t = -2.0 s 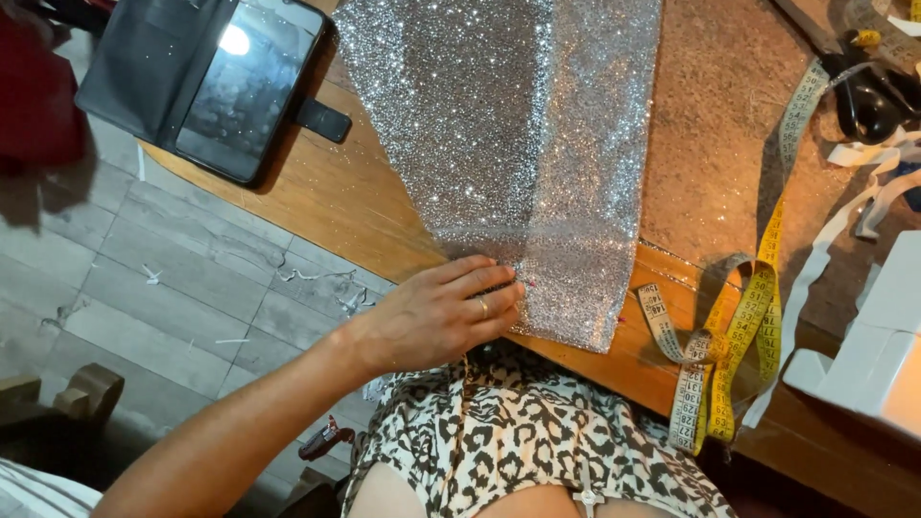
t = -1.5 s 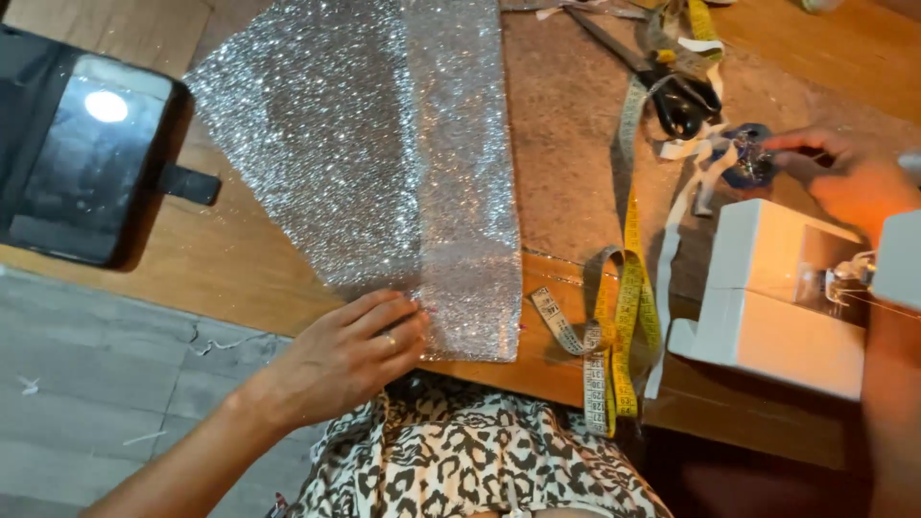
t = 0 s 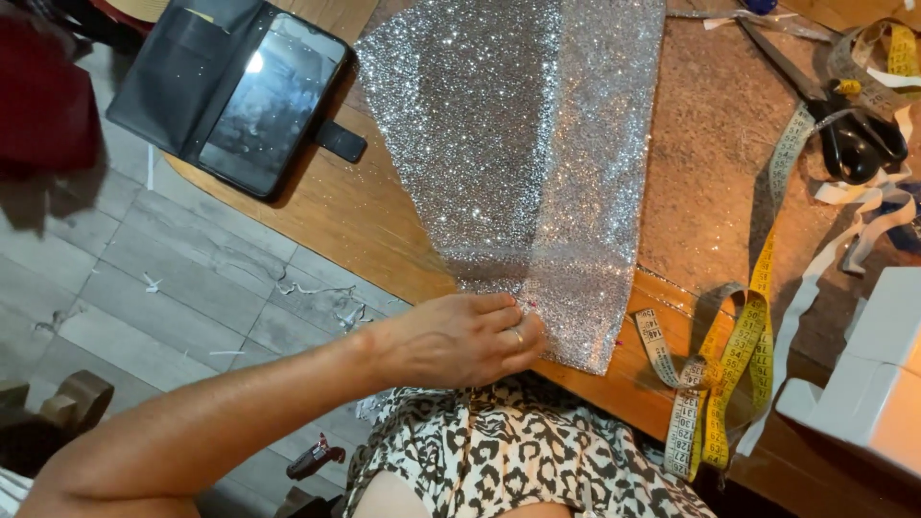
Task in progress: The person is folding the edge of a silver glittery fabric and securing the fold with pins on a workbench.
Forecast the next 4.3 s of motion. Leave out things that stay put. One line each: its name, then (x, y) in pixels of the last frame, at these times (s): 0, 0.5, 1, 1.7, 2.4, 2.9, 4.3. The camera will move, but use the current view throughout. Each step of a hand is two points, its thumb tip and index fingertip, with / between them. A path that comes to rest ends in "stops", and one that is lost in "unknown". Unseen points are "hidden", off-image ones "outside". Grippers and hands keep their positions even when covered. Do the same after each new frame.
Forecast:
silver glittery fabric: (530, 144) (525, 149) (523, 150) (528, 161) (529, 163) (530, 159) (527, 154)
sewing pin: hidden hidden hidden (593, 324) (586, 325) (580, 325) (571, 324)
left hand: (516, 362)/(532, 344) (538, 383)/(538, 342) (547, 390)/(551, 339) (538, 383)/(561, 338) (533, 375)/(561, 342) (531, 363)/(561, 337) (522, 359)/(560, 337)

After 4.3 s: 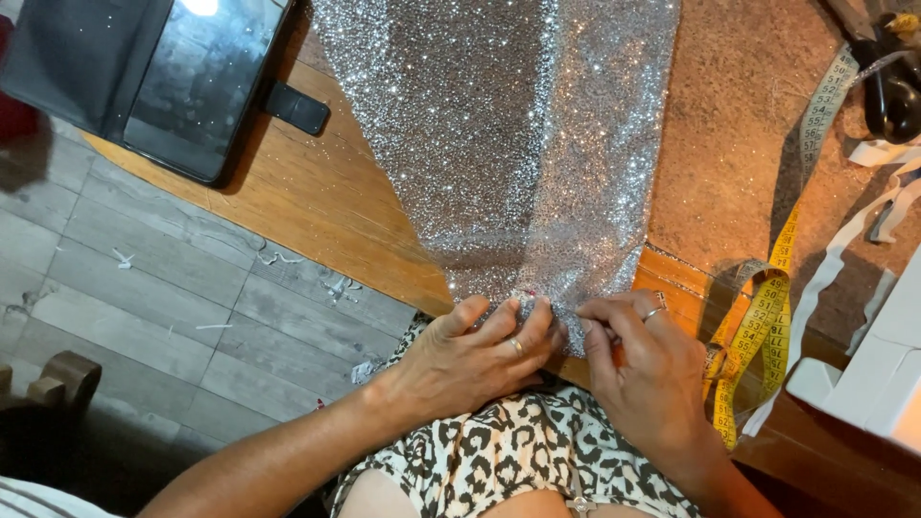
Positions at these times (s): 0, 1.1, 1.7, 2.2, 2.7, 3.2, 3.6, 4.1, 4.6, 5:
sewing pin: (571, 311) (575, 311) (568, 309) (560, 306) (553, 307) (520, 297) (519, 297) (522, 298) (558, 309) (548, 303)
left hand: (518, 349)/(559, 327) (529, 364)/(557, 328) (529, 354)/(554, 326) (526, 358)/(554, 326) (508, 361)/(524, 348) (485, 328)/(512, 320) (501, 333)/(509, 326) (487, 333)/(506, 325) stops
right hand: (587, 318)/(589, 306) (588, 323)/(589, 312) (584, 318)/(585, 305) (569, 321)/(577, 306) (565, 326)/(563, 302) (526, 307)/(531, 296) (527, 309)/(533, 297) (530, 305)/(537, 302) (567, 322)/(568, 319) (561, 318)/(560, 307)

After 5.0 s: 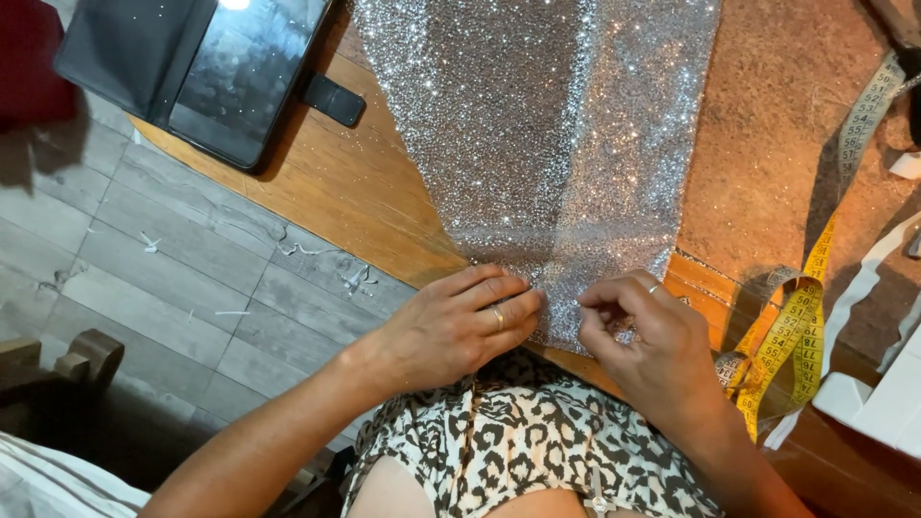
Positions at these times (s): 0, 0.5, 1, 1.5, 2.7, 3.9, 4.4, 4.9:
silver glittery fabric: (555, 112) (555, 114) (555, 110) (555, 110) (551, 104) (553, 103) (578, 76) (615, 69)
sewing pin: (574, 301) (572, 301) (561, 298) (555, 297) (554, 299) (555, 300) hidden hidden
left hand: (508, 330)/(533, 321) (504, 331)/(535, 321) (501, 331)/(530, 319) (497, 335)/(526, 323) (498, 333)/(530, 321) (504, 333)/(532, 321) (509, 399)/(450, 445) unknown
right hand: (587, 316)/(587, 305) (584, 314)/(584, 303) (582, 324)/(564, 293) (570, 312)/(565, 293) (573, 310)/(567, 294) (564, 311)/(571, 301) (614, 350)/(616, 326) (673, 406)/(680, 396)

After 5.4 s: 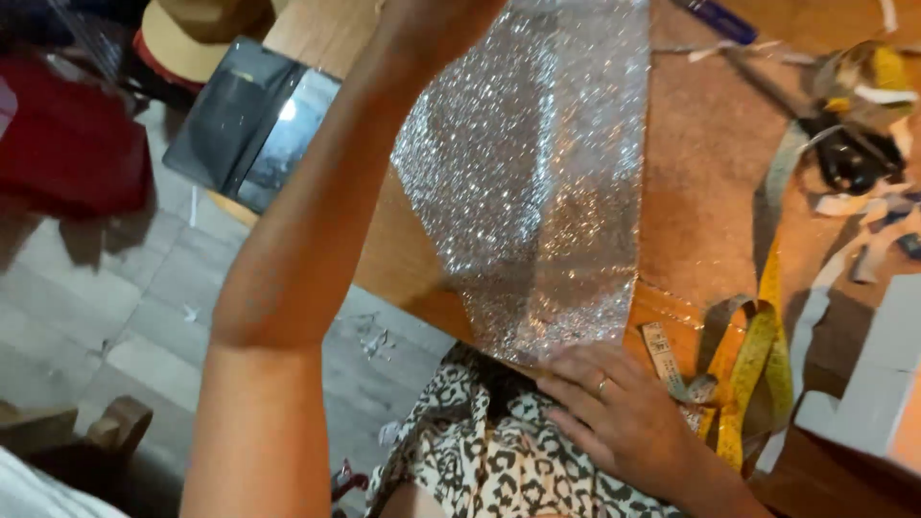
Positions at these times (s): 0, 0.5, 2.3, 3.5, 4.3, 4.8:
silver glittery fabric: (532, 151) (539, 147) (537, 153) (544, 162) stops
left hand: (554, 118)/(552, 130) outside (633, 62)/outside (637, 114)/(638, 41) (647, 114)/(652, 34) (682, 79)/(636, 36)
right hand: (545, 420)/(539, 385) (527, 418)/(517, 370) (532, 446)/(514, 394) (533, 433)/(520, 373) stops

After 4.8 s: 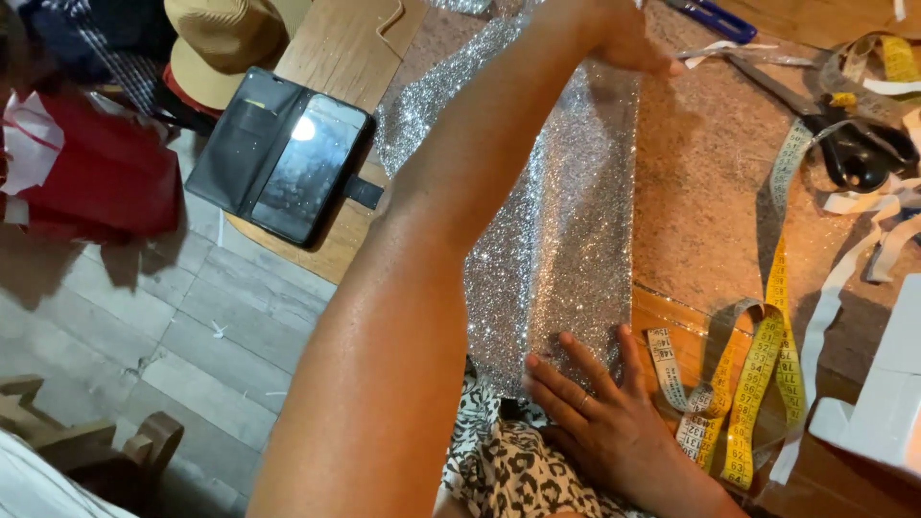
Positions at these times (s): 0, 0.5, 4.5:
silver glittery fabric: (544, 173) (550, 167) (517, 138)
left hand: (678, 79)/(632, 40) (689, 57)/outside (650, 116)/(665, 27)
right hand: (541, 438)/(521, 380) (555, 443)/(526, 384) (555, 422)/(544, 402)

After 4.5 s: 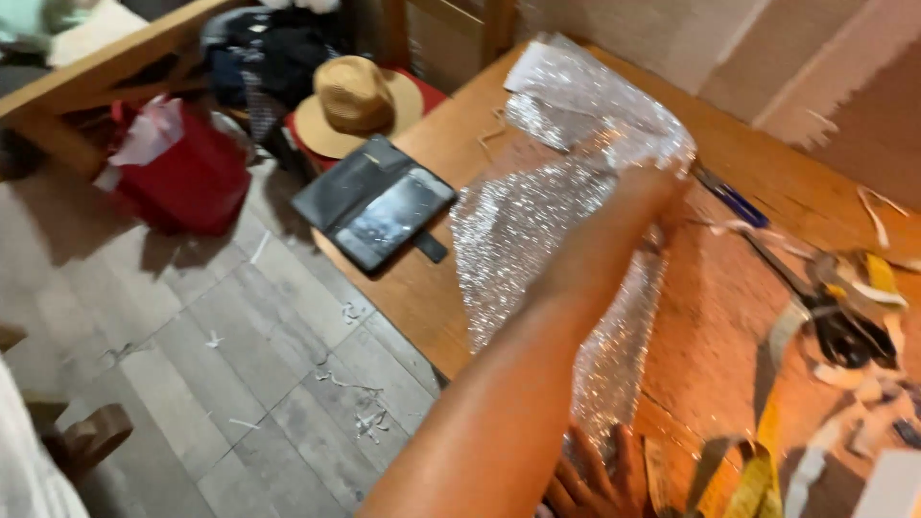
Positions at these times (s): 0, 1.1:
silver glittery fabric: (561, 230) (592, 259)
left hand: (673, 245)/(696, 181) (716, 193)/(678, 156)
right hand: (540, 497)/(532, 474) (540, 499)/(527, 440)

